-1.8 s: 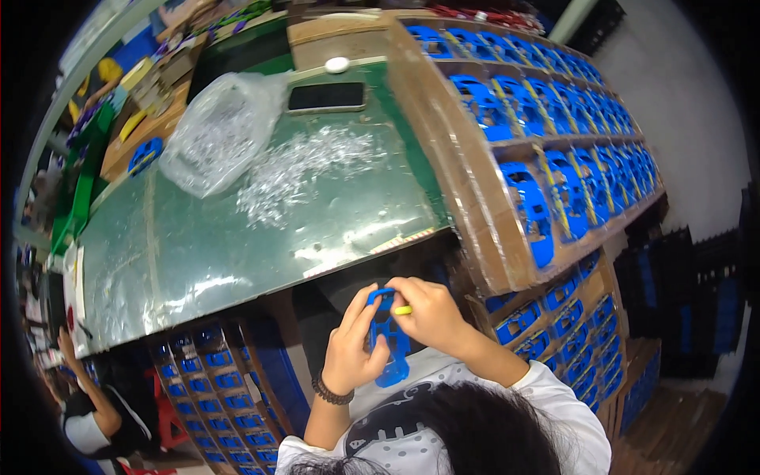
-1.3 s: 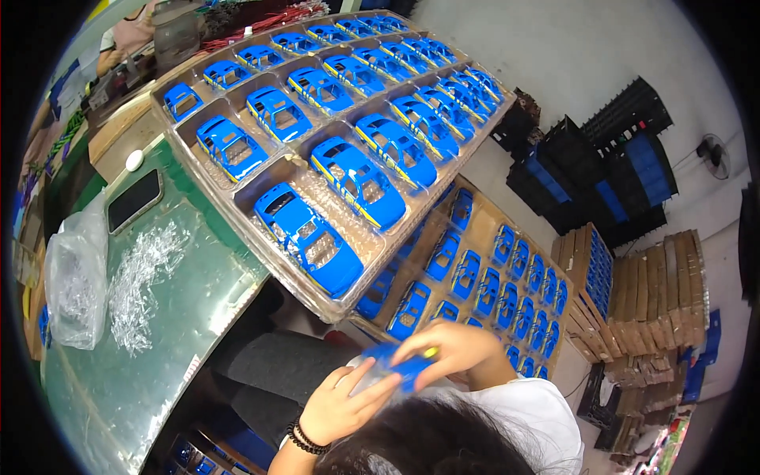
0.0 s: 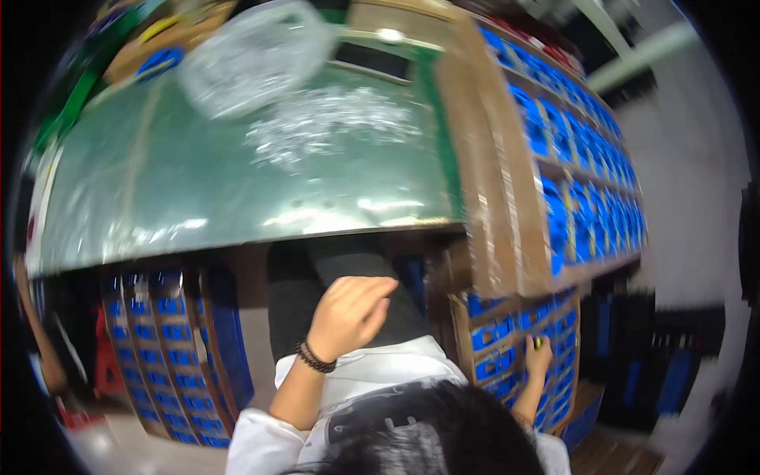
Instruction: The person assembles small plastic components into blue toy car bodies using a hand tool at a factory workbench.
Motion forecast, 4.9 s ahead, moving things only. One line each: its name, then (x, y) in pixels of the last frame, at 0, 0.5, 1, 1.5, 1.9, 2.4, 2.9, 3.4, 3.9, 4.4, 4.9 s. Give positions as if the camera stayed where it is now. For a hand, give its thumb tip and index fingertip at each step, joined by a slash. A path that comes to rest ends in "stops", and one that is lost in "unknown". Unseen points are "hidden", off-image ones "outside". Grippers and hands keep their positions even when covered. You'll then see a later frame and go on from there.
blue toy car body: hidden (377, 330) (307, 307) (352, 268) (366, 263) (373, 263) (374, 291) (462, 360) (545, 335) hidden hidden
blue toy car body: (527, 353) (527, 353) (527, 353) (527, 353) (527, 353) (527, 353) (527, 353) (527, 353) (527, 353) (496, 354) (262, 281)
small yellow hand tool: (537, 342) (450, 263) (340, 147) (385, 221) (379, 217) (379, 212) (388, 250) (455, 353) (538, 345) (585, 368) (352, 165)
left hand: (383, 302)/(391, 285) (377, 322)/(389, 278) (287, 292)/(300, 270) (344, 266)/(309, 227) (357, 257)/(330, 225) (366, 262)/(348, 223) (360, 294)/(356, 248) (378, 371)/(402, 364) (469, 383)/(474, 380) (484, 363)/(504, 341) (207, 274)/(228, 257)
right hand: (530, 337)/(537, 340) (405, 263)/(405, 256) (336, 155)/(345, 150) (361, 221)/(361, 215) (364, 223)/(369, 216) (370, 219)/(378, 216) (375, 248)/(379, 233) (438, 381)/(426, 349) (523, 343)/(533, 341) (577, 348)/(568, 354) (331, 170)/(337, 163)

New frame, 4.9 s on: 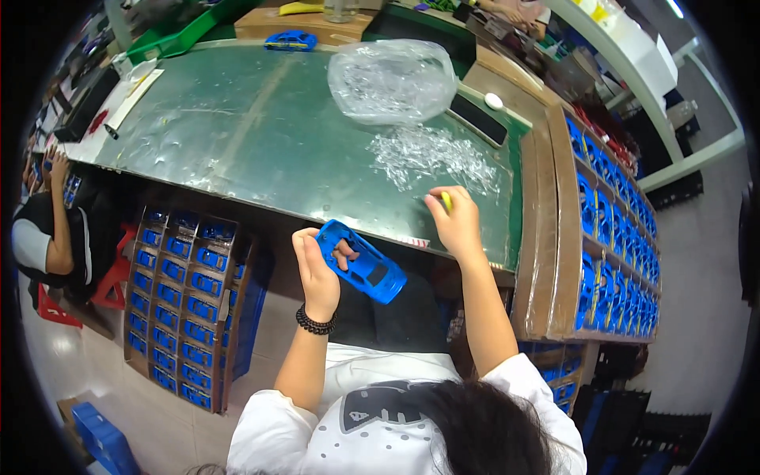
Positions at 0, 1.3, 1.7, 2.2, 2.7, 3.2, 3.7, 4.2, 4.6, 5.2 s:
blue toy car body: (361, 261) (411, 264) (421, 255) (420, 256) (418, 257) (424, 255) (390, 266) (504, 416) (486, 407) hidden
blue toy car body: (504, 427) (504, 427) (504, 427) (504, 427) (504, 427) (504, 427) (504, 427) (504, 427) (494, 431) (400, 308)
small yellow hand tool: (446, 201) (468, 229) (462, 218) (455, 225) (440, 219) (446, 214) (413, 244) hidden hidden hidden
left hand: (306, 239)/(326, 233) (423, 220)/(427, 209) (423, 207)/(419, 205) (422, 206)/(417, 207) (418, 220)/(420, 210) (418, 219)/(422, 211) (385, 224)/(403, 212) (482, 424)/(497, 429) (455, 431)/(469, 426) (393, 305)/(397, 280)
right hand: (430, 198)/(435, 195) (448, 222)/(449, 218) (444, 214)/(452, 214) (438, 225)/(445, 226) (433, 221)/(440, 223) (436, 222)/(443, 217) (401, 242)/(412, 245) (505, 422)/(500, 425) (467, 433)/(484, 434) (450, 270)/(457, 253)

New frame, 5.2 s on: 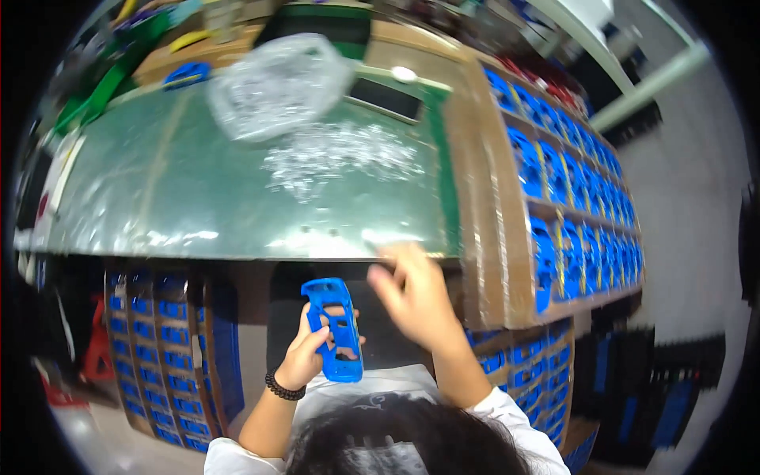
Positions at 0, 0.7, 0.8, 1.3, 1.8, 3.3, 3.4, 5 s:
blue toy car body: (334, 330) (364, 297) (371, 287) (383, 287) (387, 278) (493, 405) (494, 413) hidden
blue toy car body: (530, 394) (530, 394) (530, 394) (530, 394) (530, 394) (530, 394) (530, 394) (440, 364)
small yellow hand tool: hidden (418, 196) (433, 213) (411, 251) hidden hidden hidden hidden
left hand: (327, 328)/(330, 297) (358, 303)/(349, 260) (366, 296)/(356, 255) (383, 302)/(366, 261) (380, 260)/(362, 237) (461, 429)/(484, 434) (462, 434)/(486, 439) (301, 334)/(301, 324)
right hand: (378, 276)/(381, 255) (401, 190)/(405, 185) (407, 207)/(410, 188) (389, 247)/(392, 243) (387, 238)/(393, 238) (513, 409)/(510, 411) (514, 410)/(512, 412) (461, 370)/(463, 352)

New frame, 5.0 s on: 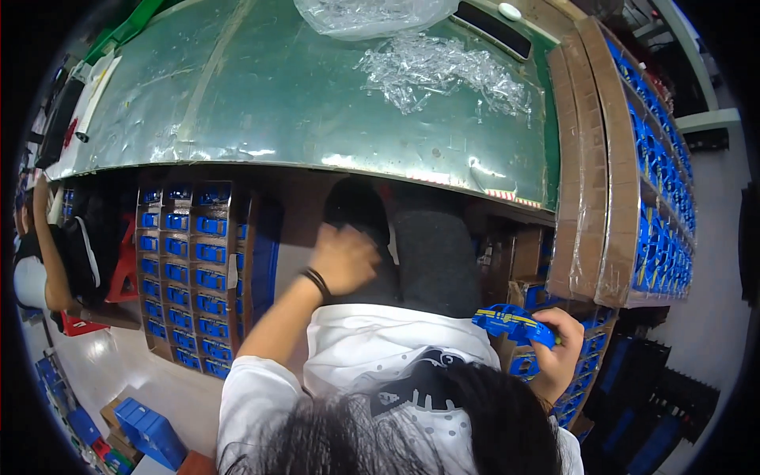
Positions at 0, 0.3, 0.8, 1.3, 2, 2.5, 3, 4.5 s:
blue toy car body: (514, 325) (502, 314) (444, 298) (388, 260) (447, 214) (445, 215) (426, 212) (549, 377)
left hand: (357, 262)/(358, 252) (361, 243)/(366, 227) (413, 285)/(424, 250) (360, 256)/(396, 230) (436, 204)/(420, 156) (432, 199)/(428, 167) (417, 194)/(415, 164) (489, 326)/(504, 327)
right hand: (530, 336)/(537, 318) (514, 326)/(520, 307) (463, 278)/(462, 258) (437, 113)/(444, 108) (460, 163)/(467, 158) (449, 171)/(456, 174) (442, 167)/(444, 158) (578, 365)/(592, 374)

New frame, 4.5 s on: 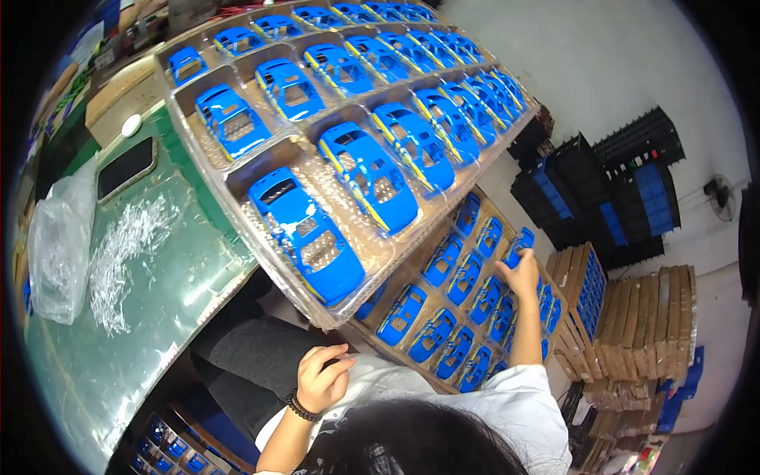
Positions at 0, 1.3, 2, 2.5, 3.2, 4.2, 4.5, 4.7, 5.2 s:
blue toy car body: (518, 248) (241, 364) (231, 362) (226, 343) (228, 347) (405, 353) (504, 281) (516, 259) (507, 256)
left hand: (344, 368)/(350, 361) (213, 375)/(192, 350) (210, 373)/(173, 356) (203, 364)/(173, 344) (206, 364)/(182, 343) (332, 399)/(344, 396) (307, 399)/(310, 388) (299, 390)/(299, 378) (301, 382)/(302, 369)
right hand: (500, 263)/(522, 254) (136, 252)/(142, 242) (177, 237)/(178, 230) (190, 319)/(187, 313) (189, 324)/(189, 314) (398, 377)/(395, 350) (514, 264)/(515, 266) (508, 262)/(516, 254) (519, 271)/(525, 274)

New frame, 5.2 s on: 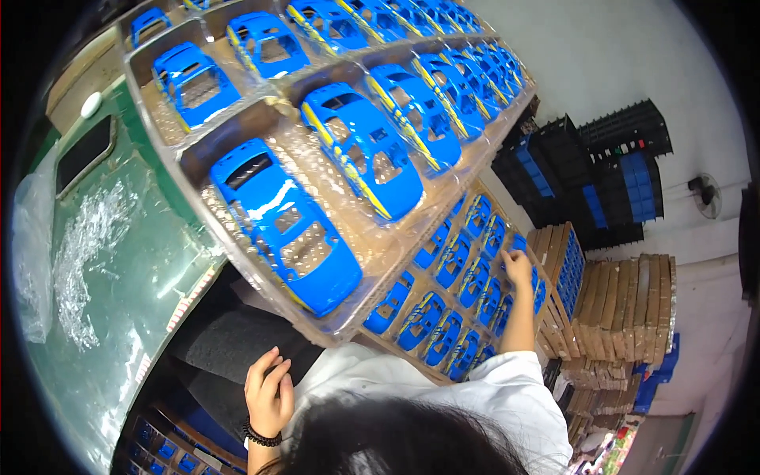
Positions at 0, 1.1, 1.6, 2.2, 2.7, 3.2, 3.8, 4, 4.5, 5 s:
blue toy car body: (517, 248) (195, 447) (193, 414) (195, 393) (176, 388) (172, 395) (156, 398) (159, 403) (342, 398) (516, 256)
left hand: (284, 379)/(285, 365) (225, 433)/(193, 390) (209, 395)/(177, 364) (216, 372)/(181, 346) (202, 365)/(157, 336) (200, 380)/(169, 341) (188, 382)/(160, 345) (188, 385)/(163, 347) (310, 411)/(326, 405) (329, 385)/(345, 370)
right hand: (506, 252)/(512, 254) (137, 237)/(143, 223) (169, 341)/(169, 332) (193, 323)/(197, 314) (177, 320)/(185, 318) (178, 323)/(171, 315) (180, 327)/(178, 319) (176, 327)/(177, 319) (363, 421)/(335, 389) (501, 269)/(511, 258)

